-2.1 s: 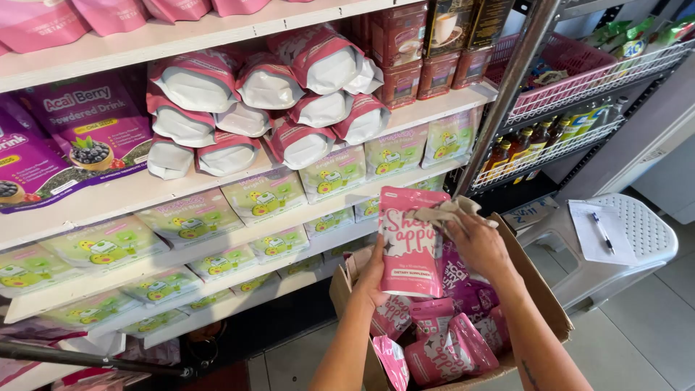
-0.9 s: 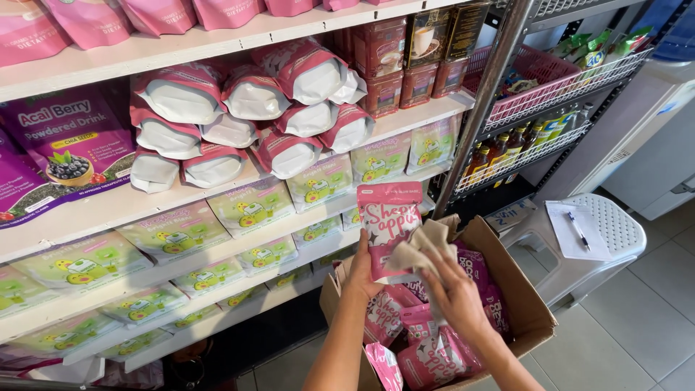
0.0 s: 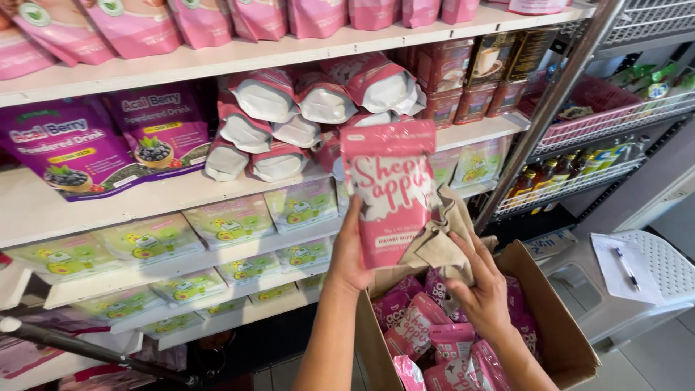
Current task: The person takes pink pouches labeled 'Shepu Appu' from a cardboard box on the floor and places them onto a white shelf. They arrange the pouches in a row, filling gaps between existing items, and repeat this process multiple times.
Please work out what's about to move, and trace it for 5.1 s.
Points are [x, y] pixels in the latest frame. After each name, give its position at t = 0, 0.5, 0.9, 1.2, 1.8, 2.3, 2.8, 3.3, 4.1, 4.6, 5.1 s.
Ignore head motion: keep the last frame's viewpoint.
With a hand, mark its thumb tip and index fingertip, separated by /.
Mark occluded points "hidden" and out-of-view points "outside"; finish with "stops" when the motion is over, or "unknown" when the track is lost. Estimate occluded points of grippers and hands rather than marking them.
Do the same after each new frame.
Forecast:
pink Shepu Appu pouch: [391, 193] [329, 127] [335, 97] [331, 88] [323, 74] [335, 82] stops
beige cleaning cloth: [443, 239] [382, 171] [382, 123] [373, 95] [413, 152] [441, 278] [476, 283] [477, 286] hidden hidden [454, 342]
left hand: [355, 197]/[388, 193] [309, 127]/[336, 123] [335, 118]/[312, 91] [336, 104]/[305, 84] [327, 89]/[294, 78] [395, 223]/[386, 200] [408, 275]/[407, 245] [414, 285]/[414, 253] [402, 300]/[393, 264] [380, 306]/[373, 269] [370, 312]/[364, 274]
right hand: [439, 276]/[456, 235] [396, 190]/[403, 161] [393, 122]/[399, 117] [383, 102]/[392, 92] [426, 165]/[434, 138] [443, 288]/[450, 266] [474, 297]/[484, 282] [468, 297]/[481, 280] [476, 251]/[496, 225] [449, 261]/[471, 231] [453, 279]/[477, 247]

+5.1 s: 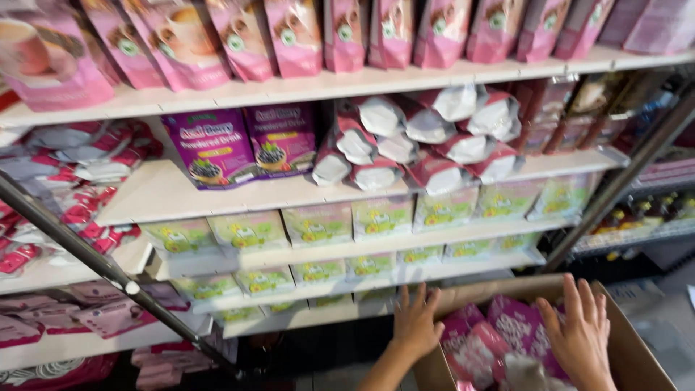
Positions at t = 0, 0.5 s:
left hand: [443, 326]/[437, 288] [443, 371]/[440, 328]
right hand: [539, 304]/[568, 275] outside/[573, 368]

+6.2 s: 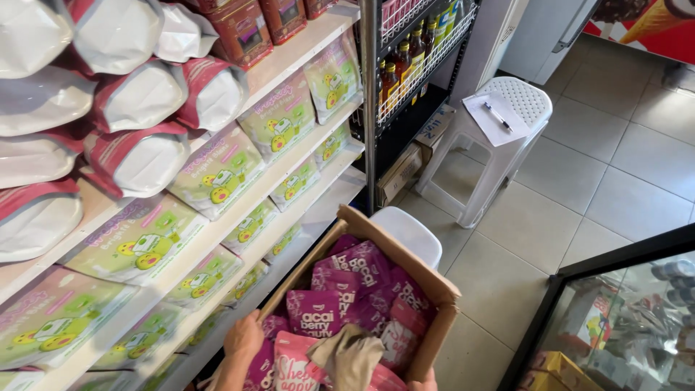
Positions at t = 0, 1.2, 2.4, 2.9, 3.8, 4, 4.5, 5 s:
open cardboard box of pouches: [342, 315] [379, 237] [346, 296] [346, 296] hidden hidden hidden hidden
left hand: [260, 322]/[258, 312] [321, 226]/[323, 221] [290, 304]/[284, 270] outside unknown
right hand: [410, 387]/[418, 358] [448, 288]/[458, 277] [430, 283]/[469, 260] [224, 238]/[291, 129] unknown

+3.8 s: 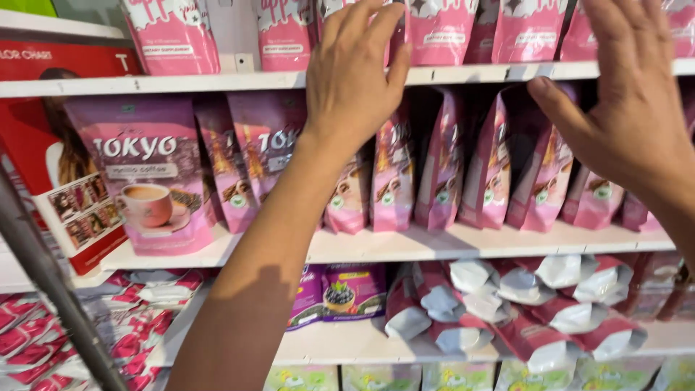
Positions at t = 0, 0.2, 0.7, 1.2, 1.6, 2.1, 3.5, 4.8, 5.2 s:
pink Shepu Appu pouch: [353, 22] [353, 22] outside outside outside outside [395, 11] outside [444, 4]
pink Shepu Appu pouch: [440, 24] [440, 24] [440, 24] outside outside outside [448, 7] hidden hidden
pink Shepu Appu pouch: [529, 24] [529, 24] [529, 24] [529, 24] [529, 24] [529, 24] [529, 24] [529, 24] [536, 3]
left hand: [405, 46]/[396, 7] [404, 17]/outside [395, 41]/[381, 28] [388, 46]/[384, 27] [393, 35]/outside [386, 38]/outside [413, 8]/[341, 30] outside/[431, 12] outside/[391, 11]
right hand: [538, 84]/outside [517, 42]/outside [469, 14]/outside [456, 34]/outside [460, 38]/[470, 33] [464, 29]/[467, 23] [418, 41]/[424, 16] [548, 7]/[600, 5] [527, 7]/[552, 16]

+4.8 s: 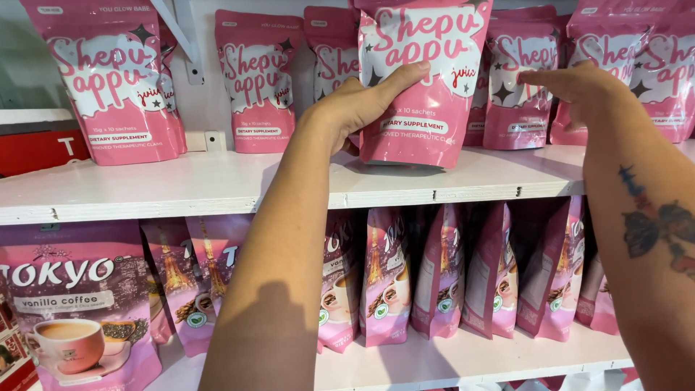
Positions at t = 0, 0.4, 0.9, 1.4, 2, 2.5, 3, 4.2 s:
pink Shepu Appu pouch: [418, 81] [413, 85] [410, 86] [403, 92] [395, 97] [429, 108] [644, 255] outside
pink Shepu Appu pouch: [521, 85] [512, 87] [503, 89] [475, 93] [461, 120] [497, 155] hidden outside
left hand: [427, 72]/[400, 88] [422, 78]/[357, 84] [415, 84]/[351, 75] [410, 124]/[341, 103] [403, 121]/[360, 88] [436, 120]/[421, 73] outside outside
right hand: [520, 82]/[571, 81] [500, 83]/[525, 89] [492, 88]/[494, 99] [456, 93]/[456, 96] [433, 80]/[439, 74] [505, 58]/[496, 62] unknown

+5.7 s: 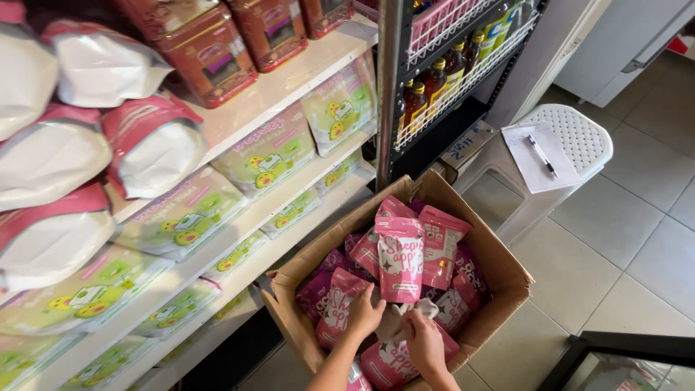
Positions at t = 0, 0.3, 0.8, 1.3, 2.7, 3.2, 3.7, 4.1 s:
beige cleaning cloth: [404, 319] [398, 348] outside outside hidden hidden hidden hidden
left hand: [385, 301]/[370, 282] [376, 321]/[366, 304] outside/[337, 347] outside/[167, 383] unknown
right hand: [405, 323]/[406, 317] [417, 349]/[419, 342] outside/[400, 348] outside/[296, 385] unknown

